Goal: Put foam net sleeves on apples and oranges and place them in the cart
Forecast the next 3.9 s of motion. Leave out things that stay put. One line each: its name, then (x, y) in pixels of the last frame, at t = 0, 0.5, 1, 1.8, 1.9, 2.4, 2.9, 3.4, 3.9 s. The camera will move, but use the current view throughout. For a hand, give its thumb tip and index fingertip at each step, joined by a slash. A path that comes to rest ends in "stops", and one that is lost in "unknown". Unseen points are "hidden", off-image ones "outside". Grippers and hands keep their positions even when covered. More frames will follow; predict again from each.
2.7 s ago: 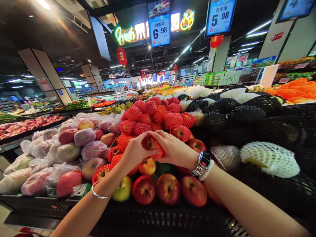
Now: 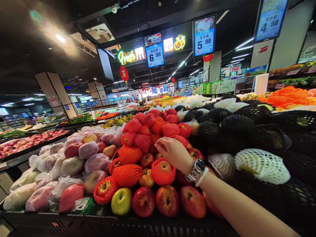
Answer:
red foam net sleeve: hidden (143, 146) (148, 146) (142, 138) (134, 132) (136, 137) (145, 140) (145, 143) (147, 147)
red apple: hidden hidden hidden (163, 148) (163, 148) (161, 142) (159, 135) (154, 139) (148, 147)
right hand: (156, 145)/(156, 148) (150, 151)/(147, 150) (156, 152)/(151, 132) (159, 142)/(154, 137) (164, 145)/(154, 145) (167, 157)/(156, 156) (158, 142)/(160, 129) (158, 143)/(152, 133) (154, 146)/(148, 140)

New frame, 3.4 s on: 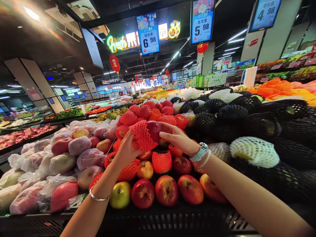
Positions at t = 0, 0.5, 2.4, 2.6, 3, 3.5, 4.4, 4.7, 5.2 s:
red foam net sleeve: (142, 136) (144, 140) (156, 129) (150, 139) (149, 142) (149, 136) (113, 144) (111, 149) (108, 157)
red apple: (153, 131) (146, 139) (158, 126) (151, 137) (149, 140) (150, 138) (113, 144) (111, 149) (108, 156)
right hand: (157, 135)/(150, 125) (153, 138)/(145, 132) (153, 142)/(161, 114) (146, 155)/(154, 116) (145, 159)/(147, 128) (148, 152)/(150, 120) (151, 143)/(150, 123) (152, 143)/(148, 131) (152, 148)/(147, 141)

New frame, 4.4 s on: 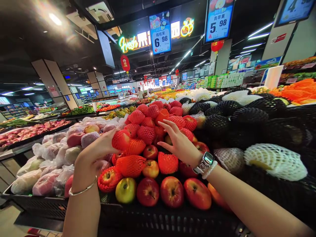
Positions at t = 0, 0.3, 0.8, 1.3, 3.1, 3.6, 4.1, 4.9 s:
red foam net sleeve: (121, 140) (119, 145) (115, 153) (111, 158) (99, 165) stops
red apple: (121, 140) (119, 145) (116, 152) (114, 156) (95, 164) stops
red foam net sleeve: hidden hidden hidden hidden hidden hidden outside (162, 138)
right hand: (159, 142)/(158, 123) (159, 142)/(156, 130) (158, 147)/(154, 140) (158, 150)/(154, 143) (159, 147)/(156, 144) (158, 151)/(156, 149) (156, 151)/(154, 151) (168, 143)/(163, 138)

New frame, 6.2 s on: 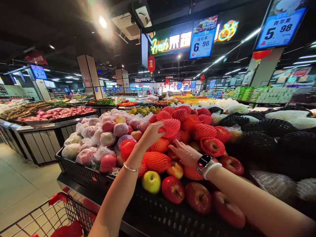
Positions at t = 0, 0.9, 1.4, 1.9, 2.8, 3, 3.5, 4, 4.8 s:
red foam net sleeve: (169, 128) (167, 124) (168, 130) (174, 133) (186, 140) (183, 137) (185, 136) (184, 134) (192, 139)
red apple: (173, 154) (173, 154) (178, 151) (200, 127) (187, 141) (183, 137) (184, 136) (184, 134) (191, 137)
left hand: (163, 132)/(167, 130) (162, 125)/(165, 129) (165, 129)/(164, 136) unknown
right hand: (180, 157)/(170, 149) (178, 155)/(171, 149) (184, 156)/(174, 146) (206, 133)/(206, 117) (199, 142)/(192, 133) (199, 141)/(194, 133) (201, 141)/(201, 141) (205, 137)/(203, 138) (193, 153)/(195, 129)

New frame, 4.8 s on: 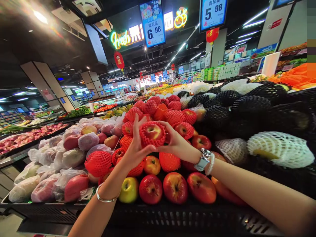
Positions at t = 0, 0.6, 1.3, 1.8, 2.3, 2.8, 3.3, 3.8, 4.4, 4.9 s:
red foam net sleeve: (98, 163) (98, 163) (98, 163) (98, 163) (98, 163) (64, 180) (121, 137) (116, 145) stops
red apple: (98, 163) (98, 163) (98, 163) (98, 163) (98, 163) (64, 178) (121, 137) (116, 145) stops
red foam net sleeve: (152, 135) (150, 134) (158, 137) (155, 140) (157, 148) (156, 150) (155, 148) (155, 149) (157, 149) (158, 149)
red apple: (153, 132) (151, 132) (158, 136) (155, 140) (157, 148) (155, 150) (154, 149) (155, 149) (158, 149) (158, 147)
left hand: (153, 145)/(140, 114) (157, 144)/(146, 121) (159, 145)/(155, 125) (135, 138)/(136, 137) (76, 185)/(60, 168) (79, 177)/(47, 172) (128, 134)/(118, 130) (119, 143)/(115, 138) (3, 224)/(10, 213) unknown
right hand: (155, 149)/(155, 123) (163, 137)/(151, 120) (149, 152)/(153, 124) (152, 153)/(152, 129) (155, 152)/(152, 141) (155, 151)/(152, 140) (156, 151)/(153, 138) (156, 153)/(153, 139) (158, 149)/(155, 138) unknown

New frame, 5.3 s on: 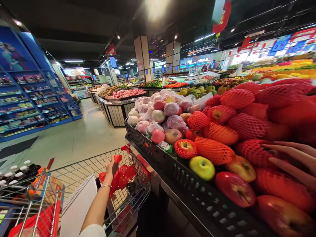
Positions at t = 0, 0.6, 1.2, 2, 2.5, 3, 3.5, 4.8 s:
red foam net sleeve: hidden (258, 123) outside (315, 142) (304, 97) (266, 84) (288, 112) (308, 142)
red-yellow apple: (286, 217) (286, 217) (286, 217) (286, 217) (286, 217) (280, 216) outside (309, 144)

